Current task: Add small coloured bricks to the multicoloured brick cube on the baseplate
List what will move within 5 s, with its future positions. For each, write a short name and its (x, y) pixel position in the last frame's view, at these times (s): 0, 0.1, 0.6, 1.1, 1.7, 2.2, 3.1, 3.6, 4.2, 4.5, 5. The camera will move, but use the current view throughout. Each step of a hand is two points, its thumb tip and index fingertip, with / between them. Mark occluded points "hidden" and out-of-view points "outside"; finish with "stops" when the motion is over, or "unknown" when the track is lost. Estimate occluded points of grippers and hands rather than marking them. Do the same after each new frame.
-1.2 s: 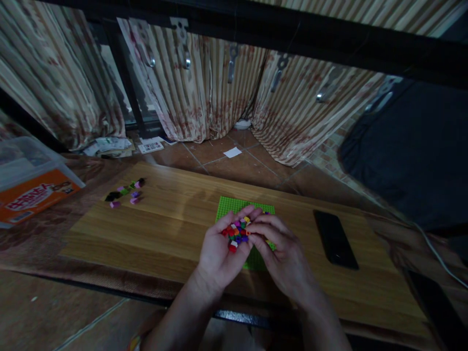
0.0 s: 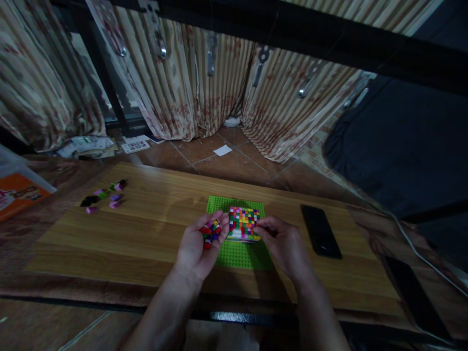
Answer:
handful of small coloured bricks: (211, 232) (212, 233) (211, 232) (213, 233) (212, 234) (224, 233) (210, 233) (212, 233) (213, 235) (212, 229) (222, 234)
small dark red brick: hidden hidden hidden hidden hidden (238, 231) (265, 226) (260, 224) (259, 226) hidden hidden
left hand: (213, 218)/(217, 214) (212, 218)/(217, 214) (212, 218)/(217, 213) (214, 218)/(218, 214) (214, 217)/(218, 212) (220, 214)/(235, 206) (212, 218)/(218, 215) (213, 218)/(220, 216) (214, 219)/(222, 217) (210, 211)/(221, 206) (219, 213)/(236, 207)
right hand: (255, 227)/(254, 228) (256, 228)/(255, 227) (258, 224)/(260, 226) (257, 223)/(259, 224) (257, 223)/(257, 227) (242, 235)/(235, 227) (267, 226)/(265, 229) (260, 226)/(261, 228) (259, 225)/(262, 228) (270, 217)/(272, 219) (240, 231)/(230, 226)

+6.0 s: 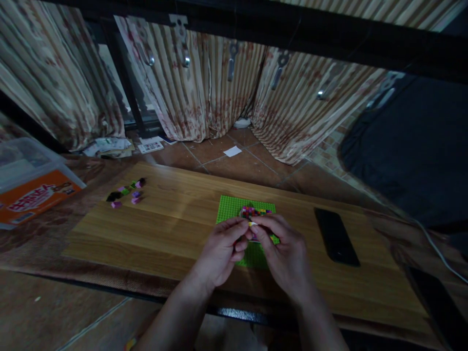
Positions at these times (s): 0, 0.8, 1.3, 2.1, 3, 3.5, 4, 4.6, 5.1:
handful of small coloured bricks: (230, 231) (218, 229) (221, 230) (226, 234) (236, 240) (231, 235) (226, 234) (229, 236) (230, 235)
small pale yellow brick: (252, 224) (265, 220) (255, 228) (254, 227) hidden hidden hidden hidden hidden
small yellow brick: (238, 217) (225, 212) (228, 214) (234, 217) (247, 224) (266, 221) (257, 225) (256, 224) hidden
left hand: (253, 224)/(251, 229) (227, 216)/(227, 217) (229, 218)/(228, 219) (233, 220)/(234, 221) (250, 227)/(246, 229) (243, 221)/(244, 222) (239, 219)/(241, 220) stops
right hand: (254, 227)/(247, 223) (268, 223)/(267, 223) (257, 229)/(255, 228) (256, 227)/(253, 228) (254, 226)/(250, 219) (267, 223)/(265, 224) (258, 225)/(258, 227) (258, 224)/(254, 227) (257, 221)/(265, 217)

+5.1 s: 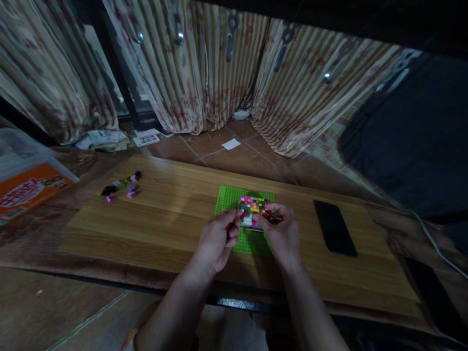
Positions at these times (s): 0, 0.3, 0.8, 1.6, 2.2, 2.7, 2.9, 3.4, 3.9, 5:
handful of small coloured bricks: (230, 228) (230, 229) (231, 224) (243, 233) (222, 223) (225, 228) (226, 229) (227, 228) (230, 222) (220, 224)
small yellow brick: hidden hidden (237, 212) (255, 218) (274, 211) (259, 216) (259, 215) (259, 215) hidden hidden
small dark green brick: hidden hidden hidden hidden hidden hidden hidden hidden (244, 218) (278, 212)
left hand: (238, 214)/(242, 214) (238, 215)/(242, 215) (231, 206)/(240, 203) (246, 211)/(254, 210) (226, 205)/(236, 200) (227, 212)/(234, 211) (228, 213)/(234, 212) (229, 212)/(235, 212) (228, 200)/(240, 192) (221, 207)/(230, 203)
right hand: (256, 214)/(265, 209) (254, 213)/(265, 210) (280, 206)/(279, 205) (256, 220)/(253, 217) (276, 213)/(272, 214) (259, 218)/(258, 217) (260, 216)/(260, 216) (258, 215)/(261, 216) (250, 224)/(241, 218) (281, 213)/(278, 213)

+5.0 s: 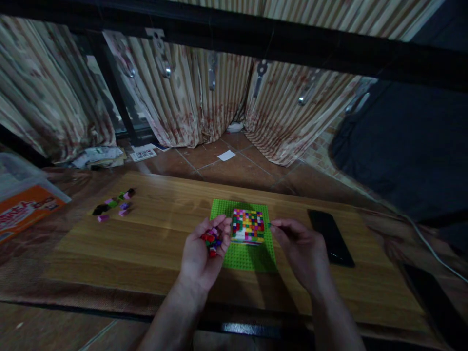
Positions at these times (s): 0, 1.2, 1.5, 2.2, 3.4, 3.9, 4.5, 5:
handful of small coloured bricks: (212, 241) (214, 244) (215, 244) (216, 241) (212, 240) (218, 244) (218, 239) (232, 248)
small dark green brick: (270, 225) (265, 226) (257, 228) hidden hidden hidden hidden hidden
small orange brick: hidden hidden hidden hidden hidden hidden (222, 230) (240, 237)
small pale pink brick: hidden hidden hidden hidden hidden hidden (217, 232) (235, 237)
left hand: (213, 222)/(222, 218) (217, 226)/(225, 224) (218, 225)/(226, 224) (217, 222)/(225, 218) (209, 222)/(217, 222) (219, 228)/(226, 227) (216, 220)/(230, 213) (230, 223)/(239, 222)
right hand: (272, 226)/(270, 226) (266, 226)/(265, 225) (258, 225)/(266, 213) (263, 224)/(271, 213) (263, 230)/(263, 230) (257, 230)/(260, 228) (260, 227)/(261, 228) (244, 239)/(233, 234)

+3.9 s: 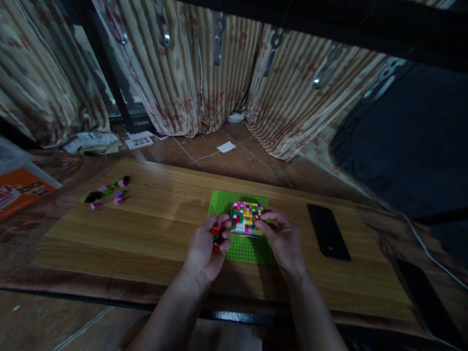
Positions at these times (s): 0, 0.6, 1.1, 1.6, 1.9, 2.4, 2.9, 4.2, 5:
handful of small coloured bricks: (217, 236) (217, 231) (232, 241) (238, 243) hidden hidden hidden hidden hidden
small orange brick: hidden (221, 222) (241, 230) (248, 228) (252, 227) (269, 222) (273, 219) hidden hidden
small pale pink brick: hidden (217, 224) (235, 230) (250, 225) (244, 223) (235, 219) (225, 215) (216, 212) (274, 217)
left hand: (219, 220)/(226, 219) (216, 212)/(231, 205) (230, 216)/(241, 215) (246, 218)/(251, 233) (254, 225)/(250, 237) (239, 219)/(240, 222) (226, 215)/(230, 218) (218, 214)/(222, 216) (241, 221)/(246, 225)
right hand: (257, 223)/(260, 222) (261, 220)/(262, 221) (245, 232)/(233, 226) (258, 229)/(250, 228) (255, 229)/(248, 232) (272, 226)/(271, 217) (277, 222)/(273, 220) (241, 255)/(235, 253) (275, 219)/(273, 215)

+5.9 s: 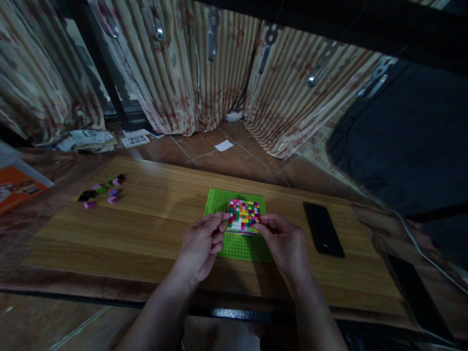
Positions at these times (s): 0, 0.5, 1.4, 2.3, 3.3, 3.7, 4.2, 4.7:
small red brick: hidden hidden (223, 237) (246, 227) (261, 223) (261, 222) (260, 221) hidden
left hand: (227, 215)/(230, 217) (227, 215)/(229, 218) (216, 211)/(229, 207) (222, 211)/(235, 203) (219, 218)/(223, 217) (221, 219)/(225, 218) (221, 219)/(226, 218) (210, 207)/(224, 205)
right hand: (256, 225)/(258, 221) (259, 220)/(260, 222) (270, 213)/(272, 220) (244, 232)/(240, 230) (262, 224)/(260, 225) (261, 222)/(259, 223) (258, 220)/(259, 224) (255, 227)/(254, 228)

